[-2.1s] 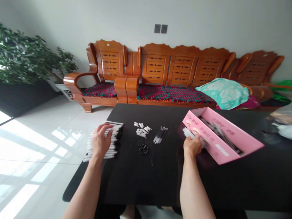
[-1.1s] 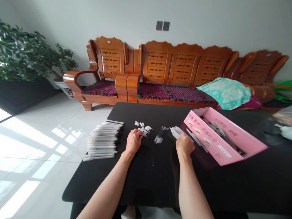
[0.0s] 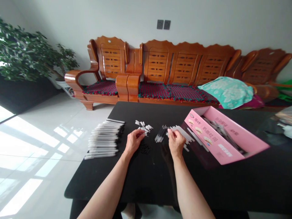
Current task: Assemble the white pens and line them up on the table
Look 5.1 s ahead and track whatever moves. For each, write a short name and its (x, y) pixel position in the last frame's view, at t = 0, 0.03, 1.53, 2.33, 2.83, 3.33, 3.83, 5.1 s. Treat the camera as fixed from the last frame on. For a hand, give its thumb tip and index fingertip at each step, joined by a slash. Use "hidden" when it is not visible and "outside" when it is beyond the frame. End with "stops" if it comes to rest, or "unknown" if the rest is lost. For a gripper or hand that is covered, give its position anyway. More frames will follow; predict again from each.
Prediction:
white pen barrel: hidden hidden (177, 133) (176, 132) (175, 132) (177, 132) (173, 133) (168, 134)
left hand: (145, 135)/(145, 133) (145, 135)/(145, 133) (162, 142)/(160, 137) (151, 138)/(151, 139) (148, 133)/(149, 136) (147, 133)/(148, 135) (154, 136)/(152, 140) (155, 138)/(154, 138)
right hand: (169, 129)/(169, 134) (169, 129)/(168, 134) (174, 130)/(171, 135) (172, 129)/(170, 134) (174, 129)/(173, 131) (176, 129)/(174, 131) (171, 130)/(169, 132) (167, 131)/(165, 132)

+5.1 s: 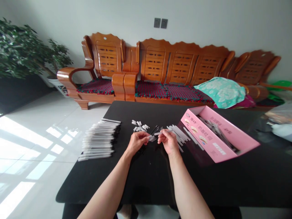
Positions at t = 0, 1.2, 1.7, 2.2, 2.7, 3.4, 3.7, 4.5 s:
black pen tip: hidden hidden (148, 143) (149, 137) stops
left hand: (151, 137)/(151, 137) (146, 144)/(148, 143) (148, 143)/(148, 142) (150, 137)/(148, 137) (151, 137)/(149, 137) (152, 138)/(149, 137) (149, 134)/(148, 141) (151, 135)/(149, 138)

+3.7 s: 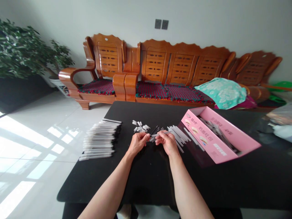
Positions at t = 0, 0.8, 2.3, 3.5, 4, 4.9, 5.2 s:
white pen cap: hidden hidden hidden (139, 135) (141, 135) (149, 138) hidden
left hand: (150, 135)/(149, 141) (151, 136)/(150, 138) (153, 137)/(150, 140) (139, 136)/(139, 134) (144, 135)/(142, 134) (151, 138)/(151, 138) (152, 138)/(153, 139)
right hand: (160, 133)/(159, 133) (159, 133)/(158, 133) (159, 133)/(157, 134) (161, 133)/(157, 132) (167, 129)/(163, 130) (161, 132)/(159, 133) (161, 132)/(160, 133)

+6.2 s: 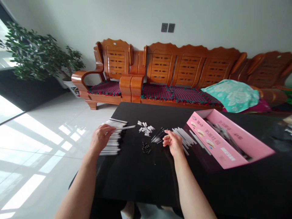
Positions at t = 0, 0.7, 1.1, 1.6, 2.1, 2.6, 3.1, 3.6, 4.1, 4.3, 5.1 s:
white pen barrel: hidden hidden (174, 140) (173, 135) (179, 131) (182, 132) (173, 133) (174, 133) (173, 133) (173, 133) (168, 134)
left hand: (115, 129)/(117, 129) (99, 133)/(103, 129) (107, 128)/(109, 124) (154, 141)/(153, 141) (149, 139)/(149, 141) (149, 140)/(150, 142) (156, 142)/(154, 143) (145, 133)/(148, 131) (148, 137)/(149, 136) (148, 137)/(149, 138) (153, 138)/(153, 138)
right hand: (170, 130)/(166, 131) (182, 134)/(181, 134) (173, 140)/(176, 143) (174, 131)/(174, 134) (176, 131)/(178, 131) (180, 130)/(181, 131) (169, 133)/(170, 133) (175, 132)/(175, 131) (173, 132)/(173, 131) (174, 132)/(174, 131) (169, 133)/(169, 132)

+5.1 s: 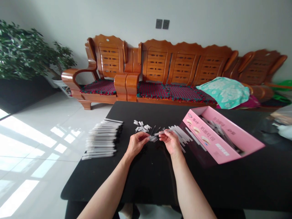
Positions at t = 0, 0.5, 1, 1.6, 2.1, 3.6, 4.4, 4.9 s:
black pen tip: hidden hidden (143, 141) (150, 139) stops
left hand: (149, 138)/(150, 137) (140, 137)/(142, 136) (143, 141)/(144, 141) (150, 138)/(149, 137) (151, 139)/(150, 137) (153, 140)/(150, 141) (152, 139)/(150, 138) (151, 136)/(150, 141)

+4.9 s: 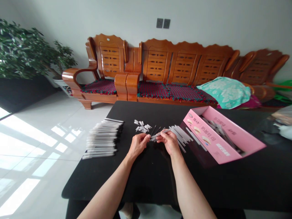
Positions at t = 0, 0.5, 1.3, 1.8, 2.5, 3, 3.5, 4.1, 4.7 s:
white pen cap: hidden hidden hidden (142, 137) (142, 137) (142, 134) (146, 136) (150, 138) hidden
left hand: (151, 136)/(150, 141) (151, 136)/(151, 142) (152, 138)/(150, 143) (138, 132)/(139, 131) (141, 137)/(142, 136) (144, 133)/(143, 133) (147, 135)/(147, 135) (150, 137)/(151, 137) (152, 140)/(153, 142)
right hand: (161, 133)/(162, 132) (161, 133)/(162, 132) (161, 133)/(162, 132) (164, 133)/(164, 132) (163, 133)/(162, 132) (161, 135)/(159, 127) (166, 130)/(162, 130) (161, 133)/(158, 133) (161, 133)/(159, 135)

